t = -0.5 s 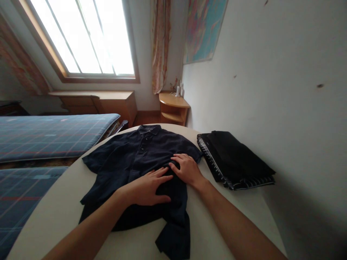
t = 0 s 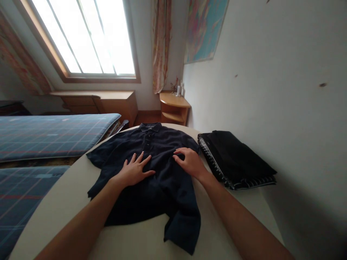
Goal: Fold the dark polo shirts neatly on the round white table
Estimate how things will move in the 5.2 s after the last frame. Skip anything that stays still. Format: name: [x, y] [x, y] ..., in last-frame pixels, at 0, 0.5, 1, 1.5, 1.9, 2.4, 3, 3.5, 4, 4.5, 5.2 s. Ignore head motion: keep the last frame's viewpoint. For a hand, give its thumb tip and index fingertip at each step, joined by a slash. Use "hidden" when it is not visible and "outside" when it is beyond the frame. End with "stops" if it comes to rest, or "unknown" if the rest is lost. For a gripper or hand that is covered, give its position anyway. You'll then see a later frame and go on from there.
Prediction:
navy polo shirt: [146, 170] [147, 165] [146, 163] [146, 158] [145, 157] [143, 157] [142, 157] [142, 159] [143, 161] [144, 171] [146, 189]
left hand: [155, 172]/[151, 156] [151, 164]/[146, 151] [154, 185]/[158, 178] [151, 165]/[150, 166] [150, 164]/[153, 168] [160, 189]/[159, 187] [150, 178]/[153, 180] [151, 198]/[154, 197] [148, 201]/[151, 204] [147, 236]/[151, 242] [149, 175]/[152, 161]
right hand: [175, 156]/[174, 154] [163, 177]/[164, 163] [173, 176]/[170, 169] [172, 214]/[168, 187] [189, 177]/[180, 178] [182, 189]/[174, 179] [189, 161]/[184, 162] [197, 160]/[188, 162] [177, 196]/[171, 190] [171, 219]/[172, 212] [164, 208]/[158, 203]

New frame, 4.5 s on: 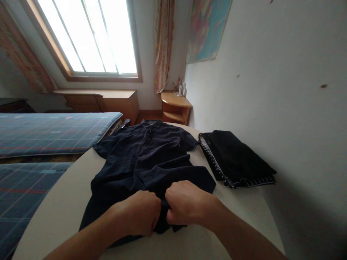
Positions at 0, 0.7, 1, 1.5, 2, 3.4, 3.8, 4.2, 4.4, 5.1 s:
navy polo shirt: [145, 168] [147, 185] [150, 187] [152, 191] [156, 183] [135, 188] [131, 189] [133, 185] [133, 183] [134, 181]
left hand: [148, 229]/[151, 234] [151, 172]/[153, 158] [153, 179]/[154, 164] [152, 180]/[154, 161] [155, 159]/[153, 147] [114, 152]/[103, 148] [156, 155]/[153, 145] [154, 155]/[151, 145] [156, 155]/[154, 145] [148, 148]/[144, 141]
right hand: [171, 214]/[172, 208] [165, 203]/[159, 198] [174, 196]/[171, 184] [174, 192]/[168, 168] [170, 162]/[172, 151] [151, 239]/[155, 195] [133, 247]/[145, 198] [174, 151]/[178, 147] [179, 145]/[181, 150] [180, 146]/[182, 142]

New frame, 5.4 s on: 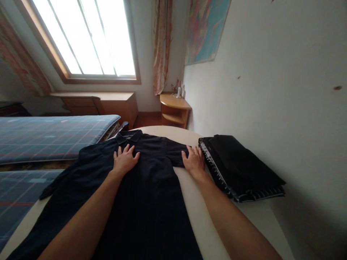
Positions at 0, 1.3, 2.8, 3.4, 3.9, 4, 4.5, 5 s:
navy polo shirt: [122, 191] [123, 192] [123, 192] [123, 192] [127, 193] [129, 193] [134, 191] [134, 191]
left hand: [139, 152]/[134, 145] [154, 156]/[153, 148] [147, 160]/[153, 156] [154, 160]/[154, 151] [157, 158]/[155, 149] [159, 157]/[157, 148] [162, 154]/[160, 146] [159, 160]/[157, 151]
right hand: [184, 152]/[188, 145] [166, 170]/[154, 155] [168, 161]/[170, 161] [159, 171]/[159, 159] [163, 164]/[162, 158] [168, 160]/[166, 157] [181, 155]/[182, 156] [179, 156]/[181, 158]

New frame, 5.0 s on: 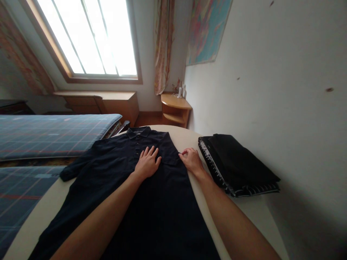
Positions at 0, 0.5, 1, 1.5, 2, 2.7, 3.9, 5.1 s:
navy polo shirt: [137, 186] [142, 186] [144, 187] [143, 185] [140, 185] [137, 185] [137, 186] [136, 181]
left hand: [160, 157]/[158, 149] [165, 156]/[162, 148] [160, 158]/[161, 149] [160, 160]/[166, 158] [162, 156]/[170, 150] [161, 151]/[161, 153] [155, 154]/[154, 150] [159, 137]/[159, 135]
right hand: [180, 154]/[182, 155] [184, 153]/[186, 154] [187, 152]/[189, 154] [186, 151]/[187, 152] [170, 162]/[166, 155] [167, 178]/[166, 174] [158, 187]/[155, 175] [161, 199]/[153, 195]

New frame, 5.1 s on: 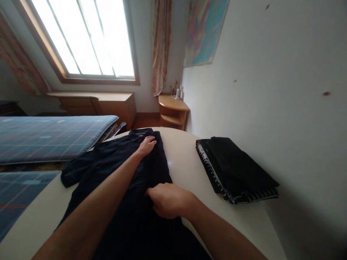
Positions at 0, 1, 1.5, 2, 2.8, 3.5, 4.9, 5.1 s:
navy polo shirt: [131, 188] [131, 189] [129, 194] [135, 185] [134, 192] [134, 193] stops
left hand: [156, 140]/[156, 138] [147, 148]/[152, 143] [150, 164]/[152, 155] [149, 153]/[149, 145] [164, 183]/[169, 174] outside/[197, 258] outside outside
right hand: [157, 208]/[149, 203] [138, 234]/[133, 204] [142, 236]/[135, 192] [163, 214]/[159, 181] [185, 211]/[192, 215] [182, 194]/[181, 195] [179, 182]/[182, 184] [178, 183]/[183, 186]

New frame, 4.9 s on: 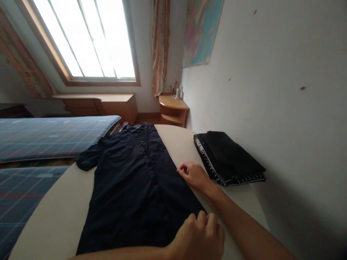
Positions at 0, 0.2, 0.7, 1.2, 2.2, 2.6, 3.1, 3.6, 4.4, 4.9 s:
navy polo shirt: [138, 181] [139, 180] [138, 180] [140, 179] [140, 178] [140, 178] [142, 181] [147, 185] [159, 186] [166, 187]
left hand: [219, 233]/[213, 234] [215, 234]/[210, 235] [204, 245]/[200, 247] [150, 174]/[156, 164] [152, 177]/[157, 165] [153, 179]/[159, 166] [157, 179]/[162, 166] [164, 185]/[170, 169] [181, 213]/[187, 186] [197, 240]/[200, 204]
right hand: [178, 169]/[180, 172] [177, 171]/[181, 174] [169, 185]/[165, 172] [159, 212]/[165, 195] [164, 232]/[171, 231] [161, 195]/[157, 172] [160, 200]/[159, 176] [180, 193]/[175, 181] [203, 187]/[206, 192] [174, 158]/[175, 152]

